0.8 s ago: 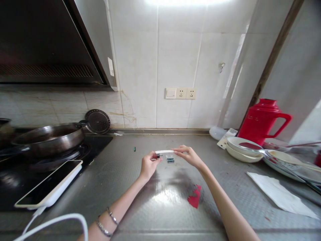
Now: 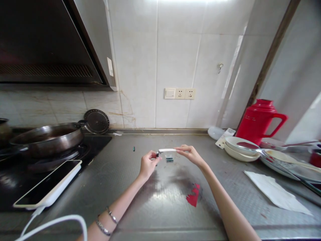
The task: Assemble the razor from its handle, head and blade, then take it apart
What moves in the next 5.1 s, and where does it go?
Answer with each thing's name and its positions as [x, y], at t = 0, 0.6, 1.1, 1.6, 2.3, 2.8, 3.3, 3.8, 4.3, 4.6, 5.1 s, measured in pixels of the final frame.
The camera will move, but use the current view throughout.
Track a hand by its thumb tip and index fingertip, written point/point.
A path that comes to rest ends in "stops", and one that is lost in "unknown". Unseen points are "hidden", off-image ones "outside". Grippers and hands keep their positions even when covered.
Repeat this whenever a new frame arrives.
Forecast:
white toothbrush: [174, 150] [175, 149] [175, 152] [165, 164] [163, 163] [160, 169] [165, 165] [164, 168] [168, 169] [164, 170] [173, 146]
left hand: [161, 158]/[158, 158] [162, 158]/[159, 157] [157, 154]/[156, 155] [154, 153]/[157, 157] [157, 154]/[158, 153] [159, 155]/[158, 154] [161, 156]/[160, 155] [161, 156]/[160, 155] [161, 155]/[161, 154] [160, 155]/[161, 154] [157, 152]/[161, 154]
right hand: [177, 151]/[173, 149] [178, 151]/[175, 150] [175, 155]/[175, 155] [165, 170]/[165, 161] [163, 170]/[165, 160] [161, 173]/[162, 164] [162, 172]/[165, 163] [164, 173]/[165, 163] [168, 173]/[170, 163] [165, 177]/[166, 167] [177, 153]/[174, 145]

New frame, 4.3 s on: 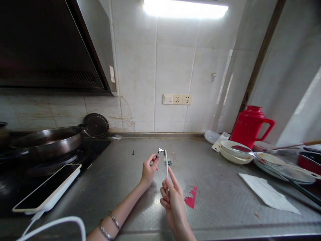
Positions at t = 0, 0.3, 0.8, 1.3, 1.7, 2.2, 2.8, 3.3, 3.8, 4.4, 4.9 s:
white toothbrush: [167, 171] [163, 172] [171, 149] [171, 154] [172, 156] [179, 154] [178, 152] [175, 155] [178, 155] [160, 172] [161, 167]
left hand: [160, 158]/[160, 157] [159, 158]/[160, 157] [156, 155]/[160, 157] [157, 155]/[162, 161] [156, 156]/[158, 162] [153, 153]/[157, 158] [159, 157]/[162, 158] stops
right hand: [167, 174]/[168, 166] [164, 178]/[165, 169] [175, 156]/[172, 148] [175, 161]/[171, 154] [176, 163]/[171, 156] [182, 161]/[178, 154] [183, 157]/[178, 150] [180, 158]/[175, 153] [181, 162]/[177, 155] [162, 177]/[159, 180] [160, 175]/[158, 180]

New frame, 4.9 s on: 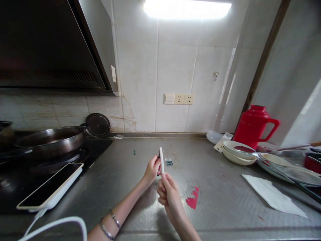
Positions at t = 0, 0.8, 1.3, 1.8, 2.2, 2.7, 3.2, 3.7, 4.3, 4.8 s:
white toothbrush: [162, 167] [166, 163] [172, 153] [168, 156] [168, 155] [171, 154] [171, 154] [168, 154] [173, 154] [175, 154]
right hand: [161, 176]/[159, 180] [166, 170]/[165, 175] [173, 157]/[172, 161] [168, 154]/[171, 160] [168, 154]/[170, 160] [170, 153]/[173, 159] [171, 153]/[172, 158] [171, 153]/[172, 158] [172, 153]/[174, 159] [175, 152]/[176, 158]

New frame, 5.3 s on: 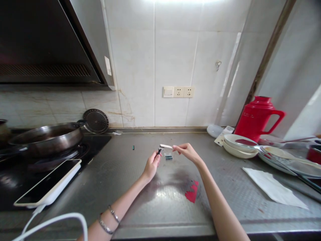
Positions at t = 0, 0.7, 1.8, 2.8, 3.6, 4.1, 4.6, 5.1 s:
white toothbrush: [173, 148] [176, 149] [165, 167] stops
teal razor blade cartridge: [169, 157] [169, 157] [169, 157] [169, 157] [168, 156] [162, 149] [161, 144] [159, 145]
left hand: [160, 154]/[161, 157] [160, 154]/[162, 156] [155, 150]/[157, 152] [155, 150]/[156, 152] [155, 151]/[156, 153] [154, 151]/[156, 152] [159, 154]/[160, 153] [163, 156]/[159, 156]
right hand: [174, 146]/[174, 152] [176, 148]/[177, 154] [165, 162]/[167, 164] [169, 155]/[169, 156] [171, 155]/[170, 158] [166, 150]/[163, 150] [165, 145]/[163, 144] [163, 146]/[161, 145]

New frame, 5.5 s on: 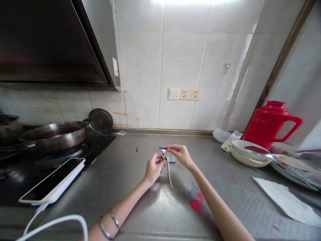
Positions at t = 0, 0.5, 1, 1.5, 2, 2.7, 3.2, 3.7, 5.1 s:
black and silver razor handle: [162, 159] [163, 160] [163, 160] [158, 156] [157, 157] [160, 166] stops
teal razor blade cartridge: [137, 149] [137, 149] [137, 149] [137, 149] [137, 149] [137, 149] [137, 148] [136, 149] [164, 156]
teal razor blade cartridge: [163, 148] [163, 148] [163, 149] [157, 143] [156, 146] [160, 157] stops
left hand: [167, 160]/[164, 159] [168, 161]/[163, 160] [167, 160]/[163, 160] [159, 151]/[160, 151] [156, 153]/[159, 155] [147, 152]/[150, 152] [137, 149]/[137, 147] [137, 152]/[137, 146] [163, 161]/[165, 150]
right hand: [168, 149]/[165, 148] [168, 149]/[166, 150] [167, 149]/[165, 150] [166, 150]/[165, 154] [156, 160]/[159, 168] [161, 168]/[162, 168] [177, 154]/[175, 152] [178, 156]/[176, 153] [166, 154]/[165, 152]

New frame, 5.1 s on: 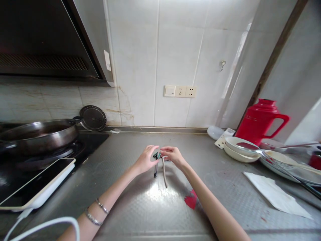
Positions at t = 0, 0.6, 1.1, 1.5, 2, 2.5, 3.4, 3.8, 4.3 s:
black and silver razor handle: [156, 167] [156, 167] [156, 167] [156, 167] [156, 166] [156, 161] [206, 160] [207, 161] [208, 162]
white toothbrush: [164, 171] [164, 171] [164, 171] [164, 171] [164, 171] [164, 171] [164, 169] [164, 165] [181, 162]
teal razor blade cartridge: [159, 154] [158, 152] [168, 156] stops
teal razor blade cartridge: [155, 155] [155, 155] [155, 155] [155, 155] [155, 155] [156, 151] [199, 151] [201, 152] [203, 153]
left hand: [158, 160]/[160, 148] [156, 152]/[157, 155] [158, 159]/[155, 165] [158, 163]/[154, 169] [159, 165]/[153, 170] [158, 163]/[155, 166] [166, 167]/[162, 169] [165, 164]/[163, 167] [181, 162]/[176, 163]
right hand: [161, 152]/[160, 150] [161, 154]/[160, 152] [172, 156]/[171, 156] [170, 158]/[170, 157] [171, 154]/[169, 154] [162, 154]/[161, 153] [205, 157]/[204, 157] [196, 155]/[195, 155] [180, 154]/[179, 155]

